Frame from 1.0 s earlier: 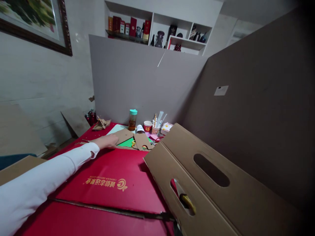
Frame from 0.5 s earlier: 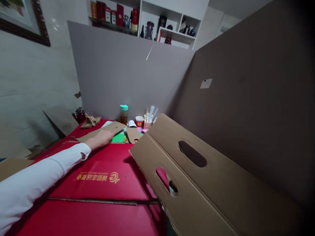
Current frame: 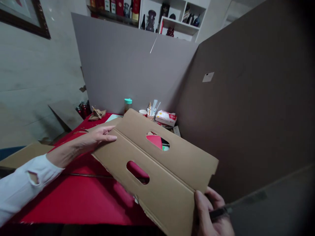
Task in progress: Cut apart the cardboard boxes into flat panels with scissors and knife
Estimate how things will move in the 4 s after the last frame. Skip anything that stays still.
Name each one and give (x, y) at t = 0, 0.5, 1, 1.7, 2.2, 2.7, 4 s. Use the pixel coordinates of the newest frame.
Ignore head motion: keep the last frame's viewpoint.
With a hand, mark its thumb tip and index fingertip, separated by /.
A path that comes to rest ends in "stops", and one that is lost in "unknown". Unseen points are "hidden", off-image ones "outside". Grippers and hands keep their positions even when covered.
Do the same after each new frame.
red and brown cardboard panel with handle slots: (149, 157) (125, 172) (105, 200) (117, 175) (119, 181) (120, 186) (120, 187)
utility knife: (231, 206) (204, 190) (180, 206) (165, 208) (156, 226) outside outside
left hand: (117, 137)/(123, 130) (94, 159)/(99, 141) (69, 165)/(69, 160) (108, 169)/(110, 167) (117, 170)/(112, 155) (119, 179)/(131, 168) (125, 184)/(130, 166)
right hand: (198, 189)/(201, 189) (180, 192)/(184, 176) (160, 219)/(155, 198) (140, 208)/(141, 199) (137, 231)/(134, 235) outside outside

